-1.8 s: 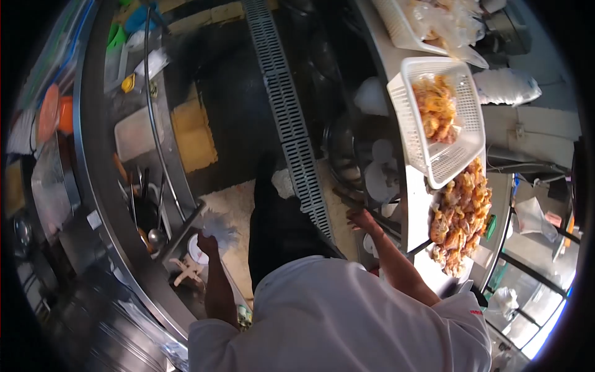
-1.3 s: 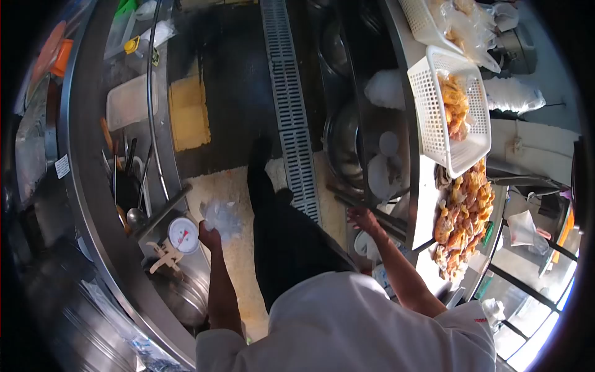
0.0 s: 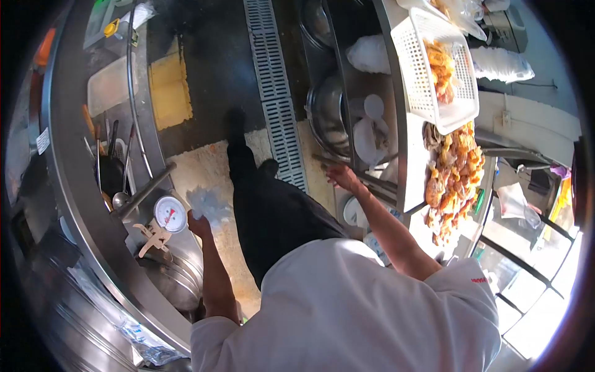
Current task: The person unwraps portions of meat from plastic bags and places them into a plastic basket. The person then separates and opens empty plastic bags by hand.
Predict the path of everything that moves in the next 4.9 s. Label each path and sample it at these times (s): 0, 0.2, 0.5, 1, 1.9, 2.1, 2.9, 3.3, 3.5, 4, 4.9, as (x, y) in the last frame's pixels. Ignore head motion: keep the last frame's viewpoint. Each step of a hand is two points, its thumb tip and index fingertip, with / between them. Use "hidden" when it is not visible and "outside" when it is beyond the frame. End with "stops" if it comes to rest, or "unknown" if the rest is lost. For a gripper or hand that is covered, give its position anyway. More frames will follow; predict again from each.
bunch of clear plastic bags: (209, 206) (196, 191) (193, 146) (184, 137) (216, 130) (249, 128) (397, 187) (419, 207) (428, 210) (414, 221) (424, 234)
left hand: (201, 214)/(195, 209) (190, 201)/(181, 195) (185, 158)/(181, 150) (174, 143)/(165, 136) (201, 126)/(202, 111) (234, 126)/(236, 115) (381, 182)/(387, 158) (404, 200)/(410, 173) (402, 194)/(407, 166) (393, 225)/(400, 202) (410, 251)/(442, 224)
right hand: (328, 173)/(327, 171) (328, 180)/(328, 179) (317, 188)/(317, 187) (287, 155)/(287, 156) (325, 239)/(323, 242) (311, 269)/(307, 268) (391, 244)/(380, 208) (428, 225)/(424, 204) (433, 251)/(431, 217) (419, 234)/(419, 216) (419, 227)/(419, 214)

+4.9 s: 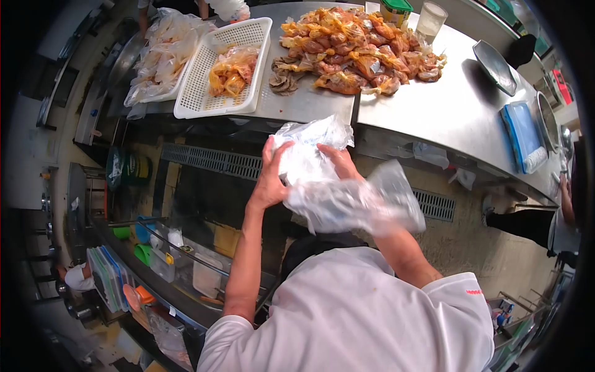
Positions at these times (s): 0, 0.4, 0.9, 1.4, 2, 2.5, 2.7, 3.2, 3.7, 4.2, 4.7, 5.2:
bunch of clear plastic bags: (309, 153) (318, 156) (300, 167) (300, 150) (324, 126) (333, 90) (310, 89) (296, 76) stops
plastic bottle with blue cap: hidden hidden hidden outside outside outside outside outside outside outside (382, 9) (405, 72)
clear plastic bag with blue print: (358, 203) (366, 237) (357, 227) (337, 206) hidden hidden hidden hidden hidden hidden hidden hidden
small pile of grey-brown meat slices: (284, 78) (284, 78) (284, 78) (284, 78) (284, 78) (283, 67) (276, 51) stops
left hand: (304, 183)/(286, 140) (298, 165)/(296, 164) (313, 203)/(307, 172) (331, 181)/(329, 176) (328, 120)/(324, 115) (288, 74)/(282, 69) (274, 46)/(271, 45) (285, 69)/(281, 62) (291, 9)/outside outside (386, 29)/outside (318, 44)/(311, 19)
right hand: (319, 146)/(318, 136) (319, 153)/(317, 149) (308, 173)/(301, 169) (321, 163)/(318, 156) (334, 123)/(336, 114) (341, 90)/(348, 82) (317, 85)/(325, 78) (291, 71)/(301, 68) (321, 76)/(329, 71) (360, 104)/(364, 102) (381, 74)/(415, 58) (385, 115)/(414, 103)

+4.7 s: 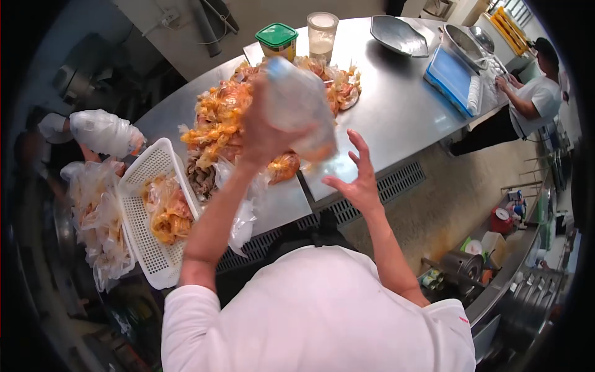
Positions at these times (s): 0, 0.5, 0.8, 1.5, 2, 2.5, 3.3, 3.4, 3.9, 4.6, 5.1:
plastic bottle with blue cap: (299, 110) (344, 146) stops
clear plastic bag with blue print: hidden hidden hidden (229, 219) (242, 188) (293, 214) (350, 241) (358, 227) (347, 141) stops
clear plastic bag with blue print: hidden hidden hidden hidden hidden hidden hidden hidden hidden (232, 206) (182, 207)
left hand: (310, 124)/(274, 78) (252, 195)/(223, 168) (239, 235)/(223, 225) (180, 202)/(185, 207) (169, 187)/(176, 187) (298, 199)/(288, 198) (303, 236)/(311, 220) (309, 195)/(308, 192) (292, 162)/(293, 158) (215, 202)/(216, 206) (140, 207)/(144, 209)
right hand: (327, 176)/(353, 135) (340, 186)/(359, 154) (309, 222)/(310, 193) (228, 189)/(232, 193) (308, 176)/(306, 177) (314, 177)/(320, 182) (370, 203)/(357, 196) (395, 168)/(379, 158) (377, 159)/(371, 158) (249, 205)/(252, 201) (253, 217)/(246, 207)

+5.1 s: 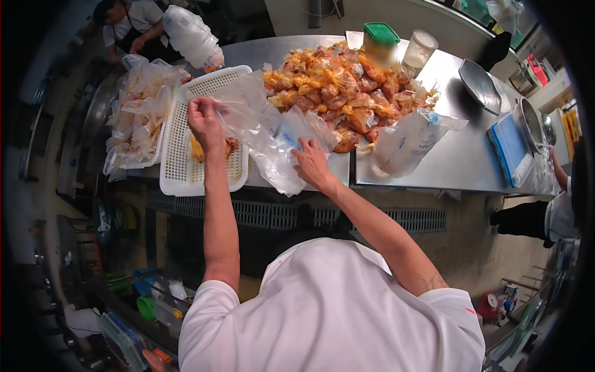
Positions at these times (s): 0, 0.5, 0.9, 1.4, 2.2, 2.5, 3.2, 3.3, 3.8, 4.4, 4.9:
bunch of clear plastic bags: (290, 153) (305, 148) stops
clear plastic bag with blue print: (249, 116) (296, 149) (317, 159) (365, 191) (399, 181) (404, 192) (440, 167) (424, 152) (409, 142) stops
clear plastic bag with blue print: hidden hidden hidden hidden hidden hidden hidden hidden hidden (293, 149) (310, 140)
left hand: (209, 96)/(212, 100) (222, 108)/(223, 112) (277, 116)/(273, 110) (353, 179)/(349, 169) (398, 151)/(394, 157) (394, 148)/(386, 163) (405, 93)/(402, 96) (399, 108)/(397, 111) (296, 156)/(289, 150) (278, 136)/(274, 136) (324, 146)/(315, 140)
right hand: (297, 167)/(296, 155) (350, 146)/(329, 139) (353, 177)/(353, 172) (372, 185)/(373, 180) (414, 180)/(401, 182) (440, 164)/(422, 162) (474, 126)/(466, 118) (450, 123)/(444, 126) (393, 187)/(390, 191) (299, 150)/(301, 150) (319, 130)/(320, 138)

